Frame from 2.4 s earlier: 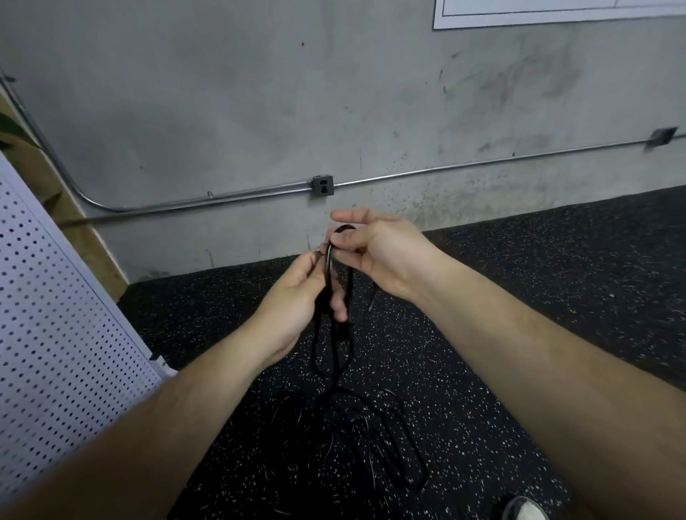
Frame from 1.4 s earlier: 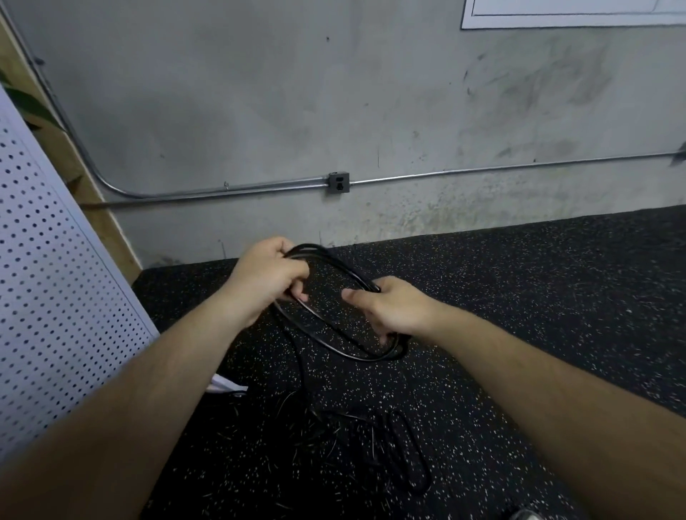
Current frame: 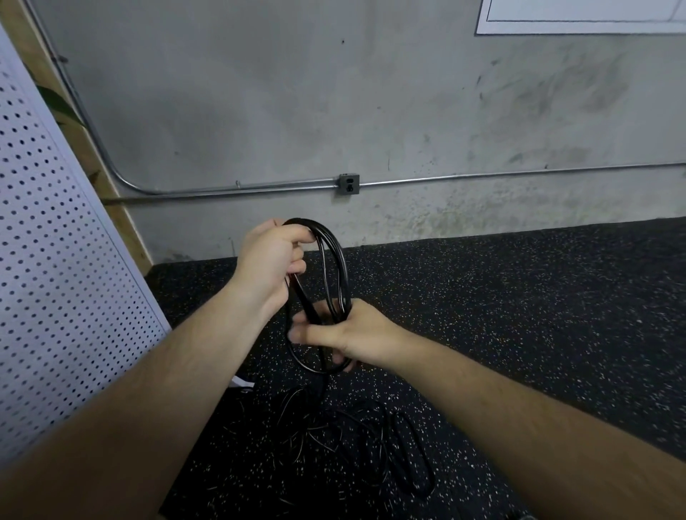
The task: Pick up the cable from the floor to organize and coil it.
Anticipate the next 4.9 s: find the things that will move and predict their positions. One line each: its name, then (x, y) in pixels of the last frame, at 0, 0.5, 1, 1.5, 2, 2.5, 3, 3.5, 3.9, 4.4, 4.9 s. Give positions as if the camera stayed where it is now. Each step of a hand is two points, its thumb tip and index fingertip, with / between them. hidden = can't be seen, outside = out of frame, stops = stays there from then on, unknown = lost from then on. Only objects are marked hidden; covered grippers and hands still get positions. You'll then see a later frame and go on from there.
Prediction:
black power cable: (322, 295) (333, 270) (360, 241) (336, 230) (307, 216) (294, 212) (310, 217) (327, 214) (330, 212) (329, 212) (300, 214)
left hand: (309, 242)/(283, 232) (326, 219)/(338, 231) (338, 243)/(358, 260) (300, 210)/(314, 231) (267, 199)/(280, 217) (259, 196)/(276, 201) (277, 200)/(291, 197) (293, 199)/(306, 215) (296, 193)/(311, 211) (291, 194)/(308, 210) (276, 189)/(289, 202)
right hand: (288, 333)/(294, 323) (306, 303)/(316, 309) (330, 271)/(332, 276) (306, 300)/(341, 242) (271, 362)/(283, 351) (310, 346)/(296, 355) (432, 315)/(426, 331) (439, 281)/(447, 298) (452, 358)/(457, 340) (396, 368)/(403, 380) (410, 319)/(424, 335)

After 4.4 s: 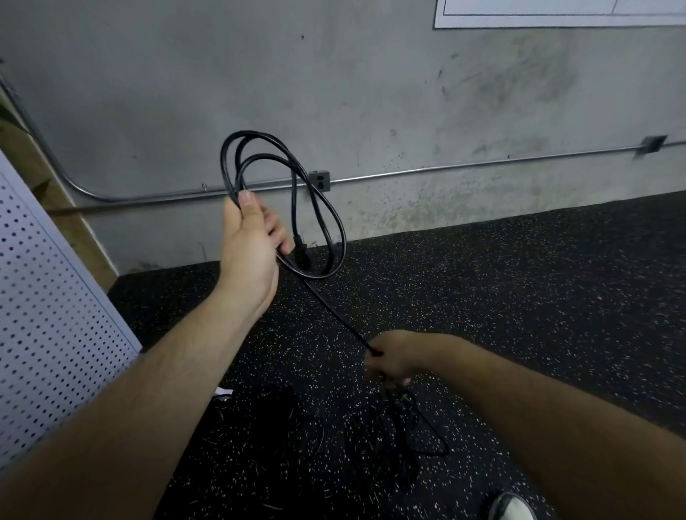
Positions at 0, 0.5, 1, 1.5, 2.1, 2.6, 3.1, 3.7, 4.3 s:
black power cable: (287, 209) (257, 212) (293, 256) (321, 264) (357, 278) (352, 290) (350, 277) (329, 249) (323, 244)
left hand: (245, 192)/(262, 208) (228, 188)/(242, 200) (267, 219)/(275, 237) (309, 240)/(310, 258) (346, 259)/(356, 260) (331, 241)/(321, 273) (334, 246)/(342, 270) (297, 224)/(307, 259) (312, 228)/(308, 269)
right hand: (368, 361)/(375, 373) (377, 311)/(392, 326) (402, 235)/(412, 236) (415, 237)/(407, 239) (364, 219)/(366, 210) (345, 260)/(366, 242) (374, 222)/(391, 233) (325, 262)/(325, 269) (349, 223)/(341, 257)

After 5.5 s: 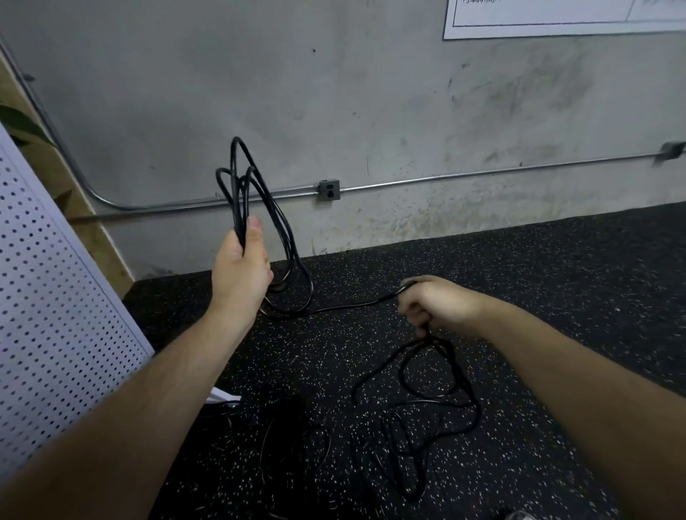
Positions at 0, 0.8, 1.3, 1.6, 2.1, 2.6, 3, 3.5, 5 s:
black power cable: (268, 236) (358, 294) (351, 287) (317, 265) (280, 247) (287, 245) (274, 240) (289, 256) (339, 285)
left hand: (254, 218)/(256, 246) (363, 286)/(364, 283) (336, 253)/(324, 293) (291, 230)/(286, 264) (257, 218)/(256, 246) (270, 222)/(270, 246) (255, 219)/(259, 243) (296, 240)/(302, 253) (352, 290)/(349, 286)
right hand: (396, 313)/(408, 302) (372, 222)/(376, 240) (356, 238)/(363, 255) (346, 269)/(338, 306) (371, 340)/(379, 332) (359, 313)/(373, 335) (400, 337)/(406, 354) (369, 267)/(358, 276) (378, 216)/(371, 228)

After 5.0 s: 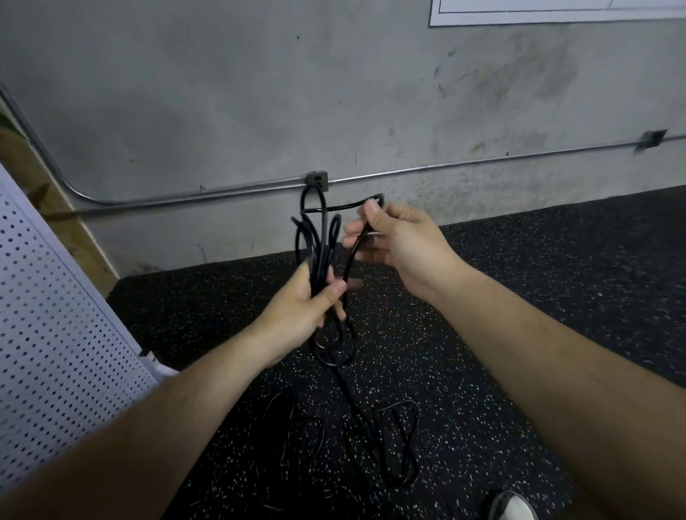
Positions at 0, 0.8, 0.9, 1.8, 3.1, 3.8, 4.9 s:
black power cable: (327, 277) (317, 262) (307, 260) (320, 260) (285, 235) (304, 261) (297, 273)
left hand: (340, 281)/(337, 277) (305, 250)/(312, 253) (295, 244)/(302, 247) (309, 256)/(319, 256) (279, 232)/(287, 234) (303, 236)/(313, 253) (304, 246)/(302, 260)
right hand: (365, 206)/(358, 218) (394, 211)/(390, 222) (395, 224)/(380, 224) (353, 244)/(345, 238) (347, 362)/(347, 350) (349, 246)/(353, 255) (391, 236)/(386, 239)

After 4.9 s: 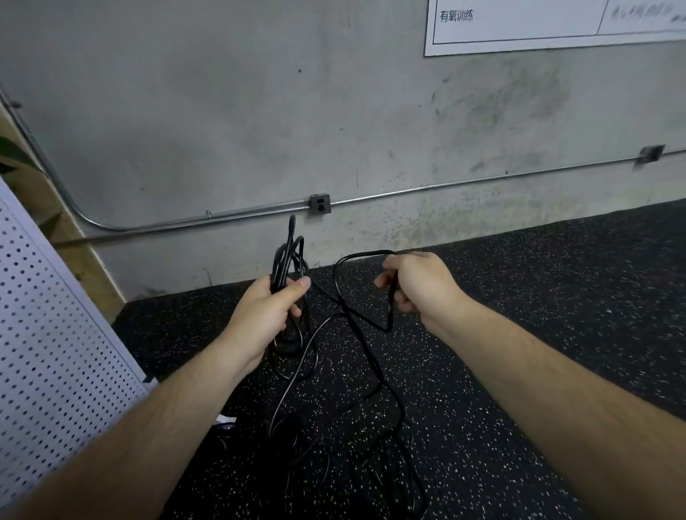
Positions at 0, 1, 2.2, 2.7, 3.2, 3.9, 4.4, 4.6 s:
black power cable: (298, 300) (318, 302) (316, 291) (318, 319) (325, 314) (282, 294) (243, 304) (233, 304)
left hand: (305, 274)/(302, 287) (325, 291)/(318, 300) (308, 273)/(306, 287) (321, 287)/(300, 304) (317, 288)/(318, 287) (260, 240)/(244, 266) (225, 259)/(211, 277) (208, 264)/(208, 272)
right hand: (390, 263)/(385, 265) (335, 308)/(347, 289) (365, 256)/(353, 268) (334, 284)/(352, 223) (332, 251)/(346, 267) (332, 319)/(326, 304) (431, 271)/(420, 279) (471, 276)/(462, 276)

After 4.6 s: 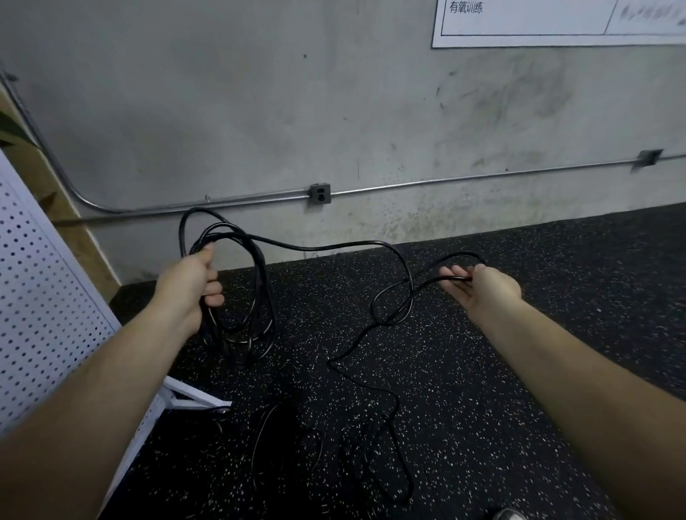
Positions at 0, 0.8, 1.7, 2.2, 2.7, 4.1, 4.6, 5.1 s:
black power cable: (238, 287) (275, 264) (294, 284) (326, 309) (288, 288) (337, 343) (352, 340) (330, 325)
left hand: (214, 247)/(214, 254) (246, 216)/(244, 240) (301, 256)/(290, 270) (350, 294)/(336, 304) (289, 259)/(284, 266) (358, 308)/(341, 320) (373, 327)/(358, 327) (344, 281)/(330, 296)
right hand: (472, 269)/(464, 268) (332, 355)/(346, 311) (345, 258)/(351, 246) (340, 247)/(354, 219) (403, 243)/(399, 233) (375, 219)/(363, 235) (364, 246)/(365, 247) (338, 315)/(353, 320)

